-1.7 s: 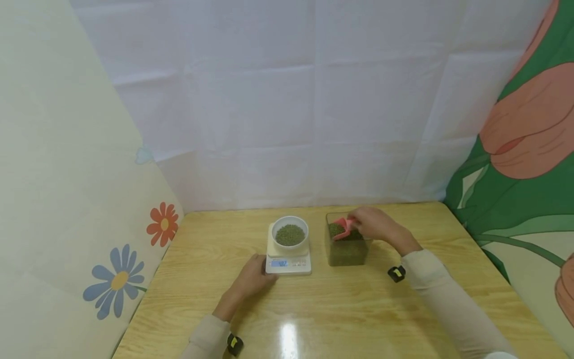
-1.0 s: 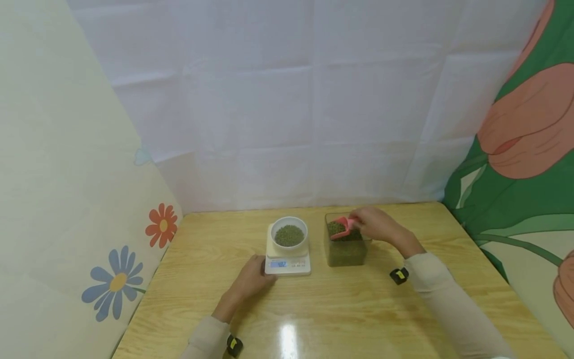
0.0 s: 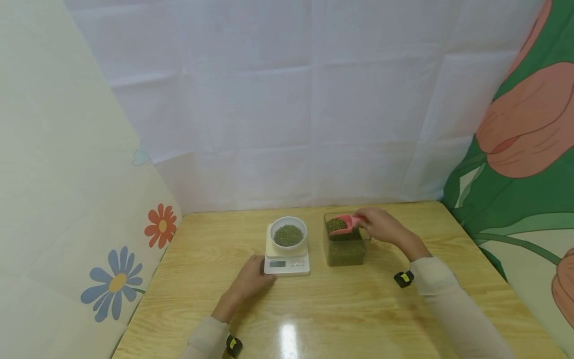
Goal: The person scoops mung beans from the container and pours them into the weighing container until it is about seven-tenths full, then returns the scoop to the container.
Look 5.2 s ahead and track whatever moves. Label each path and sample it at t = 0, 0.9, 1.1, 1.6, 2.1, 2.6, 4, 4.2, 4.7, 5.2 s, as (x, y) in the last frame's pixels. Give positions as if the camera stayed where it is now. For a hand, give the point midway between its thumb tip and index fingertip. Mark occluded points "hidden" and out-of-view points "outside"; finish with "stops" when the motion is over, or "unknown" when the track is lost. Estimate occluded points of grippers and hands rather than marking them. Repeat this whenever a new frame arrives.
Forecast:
pink plastic scoop: (341, 224) (343, 220) (343, 220) (345, 220) (343, 217) (339, 214) (315, 216) (314, 217) (311, 220) (310, 221)
right hand: (357, 224) (362, 221) (362, 221) (364, 221) (363, 218) (357, 216) (332, 217) (330, 218) (327, 220) (324, 221)

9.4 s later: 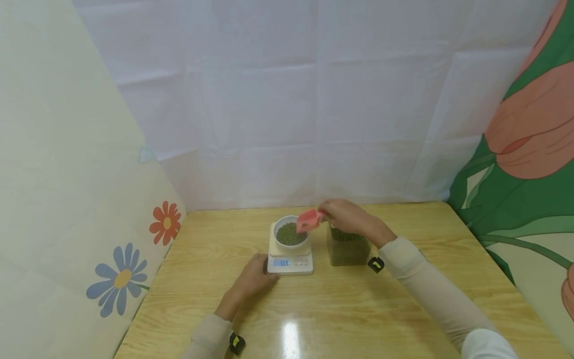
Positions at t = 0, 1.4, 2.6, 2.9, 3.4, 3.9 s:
pink plastic scoop: (309, 220) (315, 218) (337, 214) (342, 214) (351, 219) hidden
right hand: (322, 219) (329, 217) (352, 214) (358, 214) (365, 215) unknown

